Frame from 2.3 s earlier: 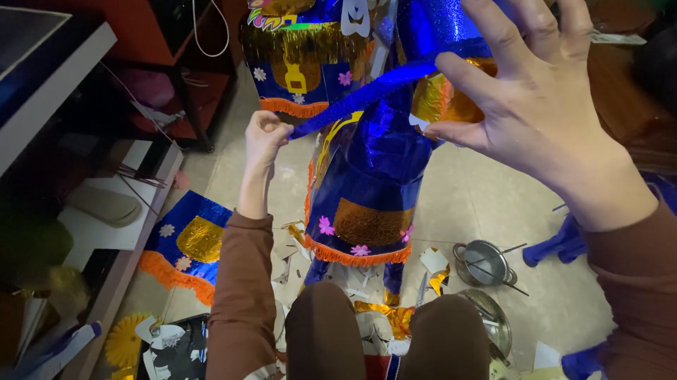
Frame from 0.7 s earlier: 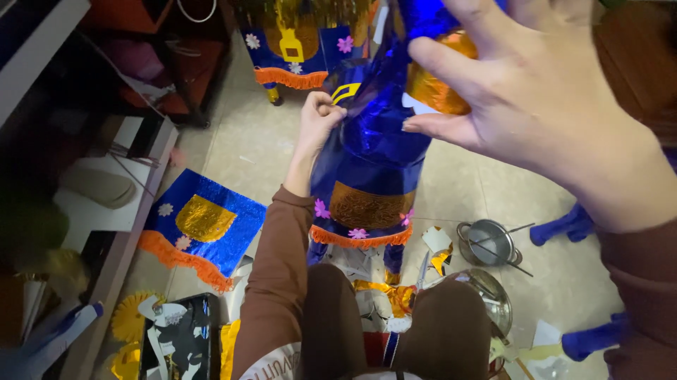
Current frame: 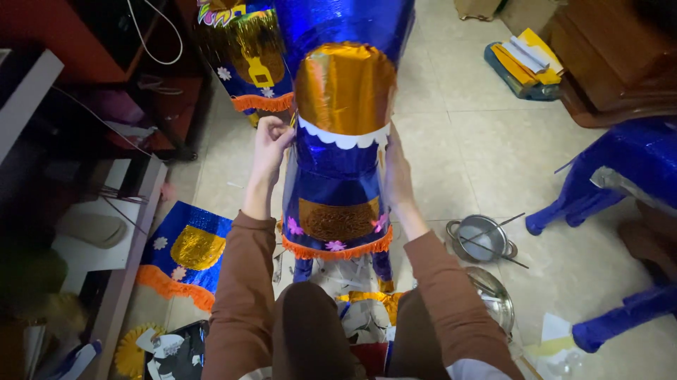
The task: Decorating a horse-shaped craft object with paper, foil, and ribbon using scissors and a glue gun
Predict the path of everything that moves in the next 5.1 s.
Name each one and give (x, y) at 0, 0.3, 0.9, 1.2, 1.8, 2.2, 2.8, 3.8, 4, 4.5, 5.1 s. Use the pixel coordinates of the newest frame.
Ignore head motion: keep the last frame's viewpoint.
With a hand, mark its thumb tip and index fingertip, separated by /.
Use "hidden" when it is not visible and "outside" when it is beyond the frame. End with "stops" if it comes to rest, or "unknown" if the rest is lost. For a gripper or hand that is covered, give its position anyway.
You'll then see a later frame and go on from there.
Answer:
left hand: (292, 130)/(279, 121) (292, 131)/(280, 123) (297, 130)/(286, 129) (282, 139)/(281, 132) (291, 143)/(301, 128) (266, 161)/(269, 157) (336, 160)/(343, 127) (299, 161)/(295, 128) (284, 141)/(272, 97) (276, 141)/(277, 86) (292, 141)/(293, 90)
right hand: (391, 134)/(387, 115) (384, 146)/(379, 122) (381, 158)/(379, 134) (402, 139)/(388, 120) (379, 157)/(379, 134) (435, 124)/(427, 99) (393, 96)/(358, 61) (406, 131)/(411, 74) (389, 145)/(404, 88) (396, 143)/(404, 93) (385, 136)/(396, 80)

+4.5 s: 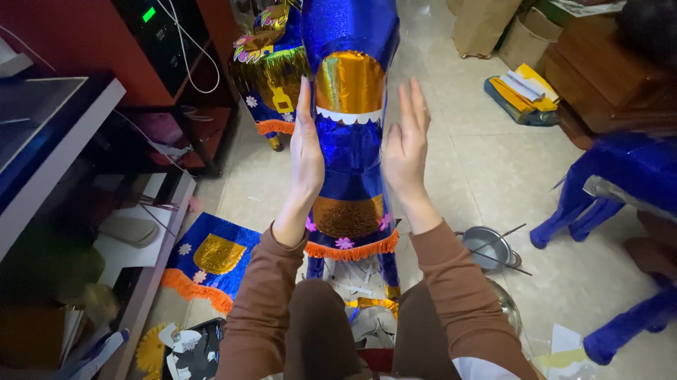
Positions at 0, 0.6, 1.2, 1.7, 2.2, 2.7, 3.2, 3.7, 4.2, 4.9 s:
left hand: (306, 113)/(308, 78) (316, 117)/(318, 83) (304, 135)/(311, 119) (313, 139)/(318, 130) (291, 142)/(299, 128) (241, 233)/(289, 217) (239, 345)/(235, 331) (233, 364)/(237, 351) (224, 345)/(220, 339) outside
right hand: (396, 127)/(400, 84) (388, 125)/(394, 77) (400, 138)/(398, 121) (388, 146)/(387, 128) (392, 164)/(393, 144) (326, 326)/(333, 341) (505, 219)/(496, 197) (335, 270)/(329, 275) (500, 362)/(497, 352) (444, 262)/(445, 261)

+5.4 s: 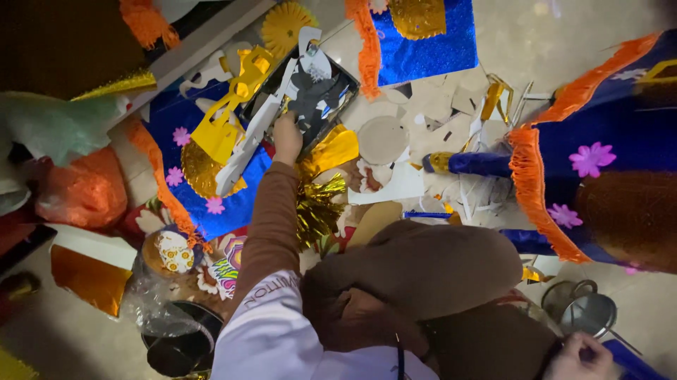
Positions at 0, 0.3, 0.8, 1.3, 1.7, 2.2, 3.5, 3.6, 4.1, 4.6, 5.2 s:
black paper cutout: hidden hidden (314, 101) (506, 288) (526, 346) (507, 336) (548, 305) (572, 310) (587, 305) (560, 301) (557, 302)
thin glue applicator stick: (619, 338) (619, 338) (619, 338) (619, 338) (619, 338) (619, 338) (572, 323) (567, 320) (580, 368) (608, 375) (594, 371)
left hand: (295, 126)/(297, 119) (297, 122)/(299, 120) (304, 119)/(303, 109) (477, 273)/(488, 248) (511, 350)/(530, 329) (509, 334)/(510, 326) (555, 307)/(552, 298) (579, 310)/(578, 301) (593, 306)/(606, 287) (565, 304)/(580, 282) (562, 305)/(574, 282)
right hand: (577, 334)/(586, 340) (575, 335)/(582, 338) (576, 316)/(588, 312) (553, 334)/(530, 270) (519, 351)/(543, 342) (473, 352)/(480, 341) (545, 320)/(548, 311) (542, 317)/(545, 309) (543, 378)/(553, 370) outside/(575, 376) outside/(567, 369)

